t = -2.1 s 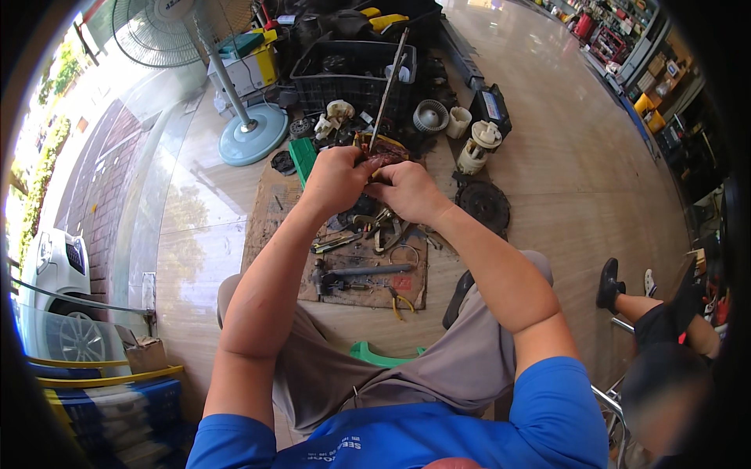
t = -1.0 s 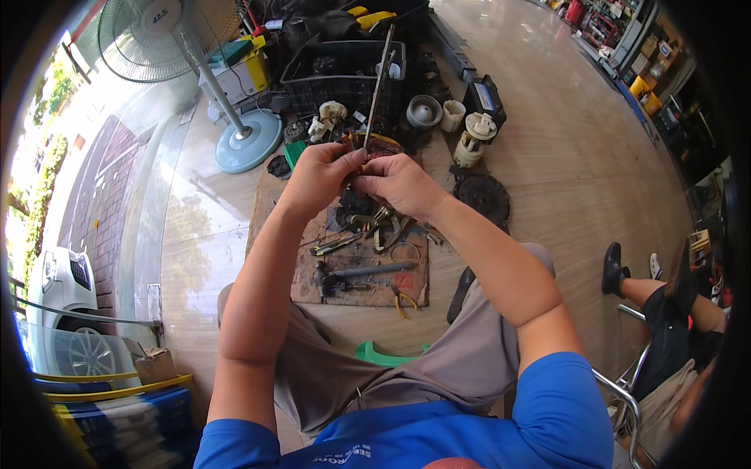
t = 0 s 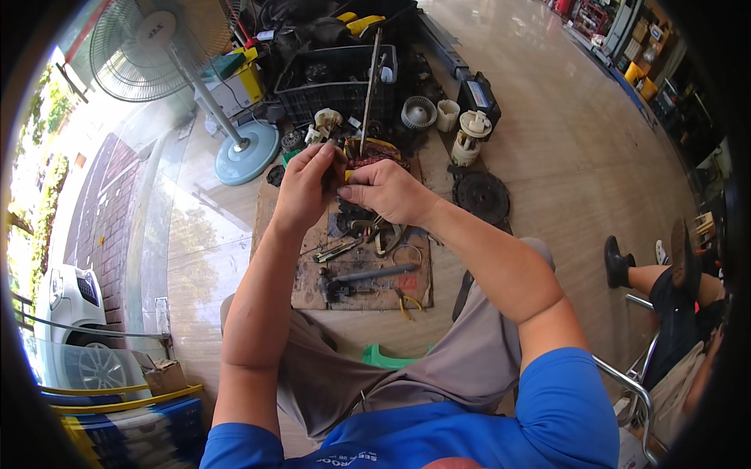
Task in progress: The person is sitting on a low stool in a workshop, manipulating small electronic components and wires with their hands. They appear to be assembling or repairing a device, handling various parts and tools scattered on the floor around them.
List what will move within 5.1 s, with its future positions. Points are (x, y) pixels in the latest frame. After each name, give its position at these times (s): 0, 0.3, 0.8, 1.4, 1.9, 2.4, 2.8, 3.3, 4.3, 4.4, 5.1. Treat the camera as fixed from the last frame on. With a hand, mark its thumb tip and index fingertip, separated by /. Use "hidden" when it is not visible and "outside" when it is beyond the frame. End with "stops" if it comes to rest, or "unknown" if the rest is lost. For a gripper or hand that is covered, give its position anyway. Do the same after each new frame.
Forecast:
twisted copper wire bundle: (337, 174) (339, 173) (343, 176) (346, 179) (355, 172) (352, 177) (346, 174) (348, 169) (346, 180) (346, 181) (348, 170)
left hand: (327, 143)/(340, 157) (321, 148)/(337, 159) (351, 154)/(351, 170) (347, 153)/(351, 170) (355, 158)/(354, 168) (351, 160)/(359, 168) (344, 159)/(354, 170) (340, 142)/(354, 163) (346, 164)/(356, 168) (342, 163)/(355, 167) (356, 165)/(356, 166)
right hand: (340, 194)/(342, 200) (342, 194)/(349, 209) (344, 191)/(345, 195) (352, 191)/(349, 196) (355, 188)/(354, 187) (356, 192)/(350, 196) (346, 197)/(339, 199) (348, 197)/(348, 199) (357, 203)/(346, 204) (357, 201)/(345, 203) (354, 192)/(351, 197)

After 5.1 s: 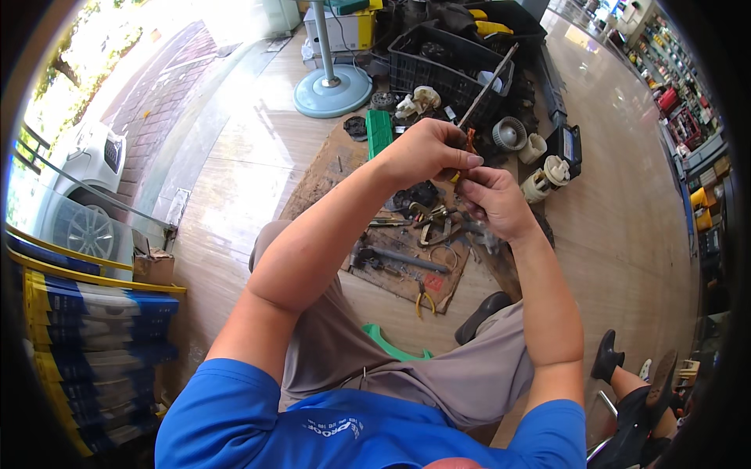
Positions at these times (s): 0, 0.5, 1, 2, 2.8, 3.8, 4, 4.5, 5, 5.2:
twisted copper wire bundle: (467, 158) (462, 157) (460, 155) (462, 163) (463, 165) (463, 168) (462, 162) (491, 145) (483, 169) (480, 163)
left hand: (479, 159)/(474, 159) (467, 143)/(470, 144) (474, 156)/(471, 148) (476, 161)/(464, 157) (473, 164)/(462, 159) (470, 147)/(476, 150) (474, 146)/(475, 144) (468, 177)/(480, 138) (469, 180)/(471, 180) (473, 174)/(474, 184)
right hand: (463, 181)/(456, 184) (470, 175)/(458, 178) (457, 174)/(449, 178) (454, 183)/(452, 183) (453, 187)/(451, 189) (466, 181)/(454, 187) (465, 172)/(453, 179) (487, 155)/(474, 161) (498, 161)/(487, 171) (497, 159)/(484, 164)

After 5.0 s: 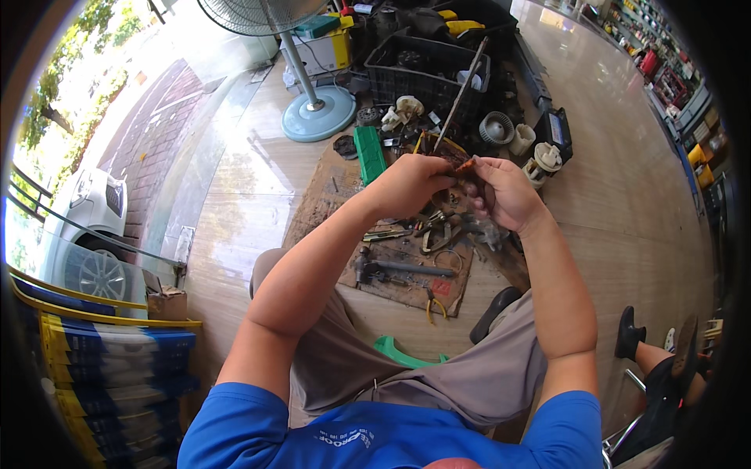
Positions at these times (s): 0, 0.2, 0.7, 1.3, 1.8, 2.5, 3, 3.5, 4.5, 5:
twisted copper wire bundle: (461, 169) (457, 163) (463, 160) (465, 158) (473, 160) (467, 164) (472, 160) stops
left hand: (449, 182)/(452, 181) (452, 176)/(455, 185) (461, 172)/(462, 181) (464, 176)/(457, 179) (468, 178)/(473, 185) (463, 185)/(452, 183) (466, 179)/(471, 186) (468, 181)/(461, 185) (472, 177)/(470, 188) (470, 176)/(464, 187)
right hand: (475, 159)/(465, 170) (473, 157)/(461, 164) (472, 148)/(463, 155) (473, 144)/(462, 152) (480, 144)/(470, 155) (467, 151)/(462, 158) (477, 149)/(469, 157) stops

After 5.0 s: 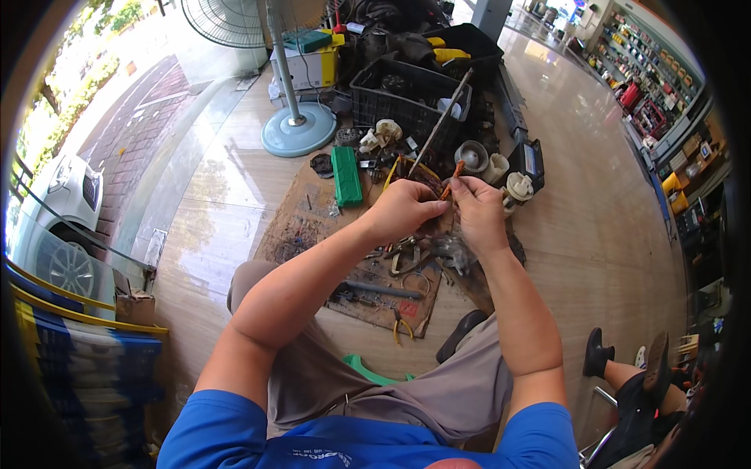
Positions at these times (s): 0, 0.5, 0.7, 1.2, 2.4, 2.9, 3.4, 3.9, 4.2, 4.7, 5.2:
twisted copper wire bundle: (452, 184) (454, 179) (454, 180) (456, 183) (422, 195) (410, 204) (414, 216) (403, 213) (398, 209) (402, 196) (413, 195)
left hand: (446, 204)/(440, 213) (447, 199)/(451, 218) (444, 195)/(447, 214) (448, 205)/(437, 204) (431, 181)/(419, 183) (421, 180)/(427, 194) (422, 189)/(417, 198) (413, 188)/(409, 205) (407, 185)/(407, 200) (401, 170)/(407, 183) (411, 174)/(417, 182)
right hand: (454, 179)/(445, 183) (457, 176)/(447, 182) (457, 176)/(447, 183) (452, 180)/(443, 186) (420, 200)/(417, 203) (415, 209)/(405, 213) (409, 217)/(410, 218) (399, 215)/(391, 224) (398, 218)/(397, 218) (401, 216)/(395, 219) (408, 212)/(404, 216)

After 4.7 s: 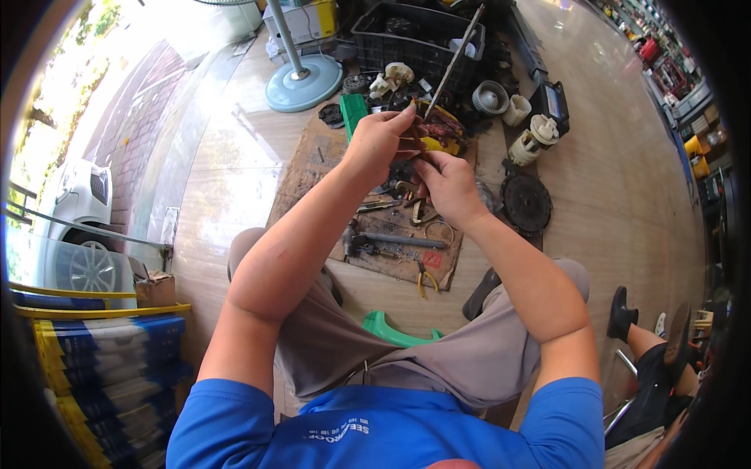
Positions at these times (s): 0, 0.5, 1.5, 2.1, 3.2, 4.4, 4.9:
twisted copper wire bundle: (415, 138) (428, 137) (429, 129) (437, 129) (425, 150) (412, 154) (508, 69)
left hand: (411, 108)/(420, 123) (424, 113)/(432, 122) (412, 100)/(430, 114) (427, 112)/(438, 121) (431, 130)/(424, 136) (402, 123)/(407, 141) (239, 146)/(213, 125)
right hand: (416, 160)/(411, 164) (424, 156)/(420, 160) (443, 140)/(431, 150) (441, 138)/(428, 143) (425, 157)/(422, 170) (421, 171)/(420, 180) (514, 88)/(508, 96)

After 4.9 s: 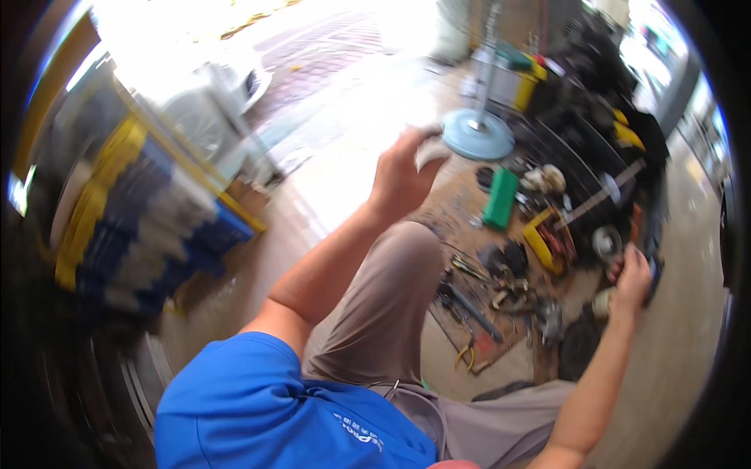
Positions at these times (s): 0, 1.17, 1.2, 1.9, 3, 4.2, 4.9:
twisted copper wire bundle: (636, 226) (593, 238) (594, 239) (595, 244) (591, 243) (588, 249) (587, 255)
left hand: (446, 158)/(439, 129) (317, 364)/(335, 349) (316, 370)/(337, 358) (310, 368)/(328, 362) (312, 367)/(330, 358) (312, 368)/(331, 360) (310, 360)/(327, 351)
right hand: (632, 244)/(625, 248) (601, 251)/(599, 259) (600, 251)/(598, 258) (602, 256)/(600, 263) (598, 254)/(598, 261) (595, 260)/(596, 264) (594, 266)/(595, 270)

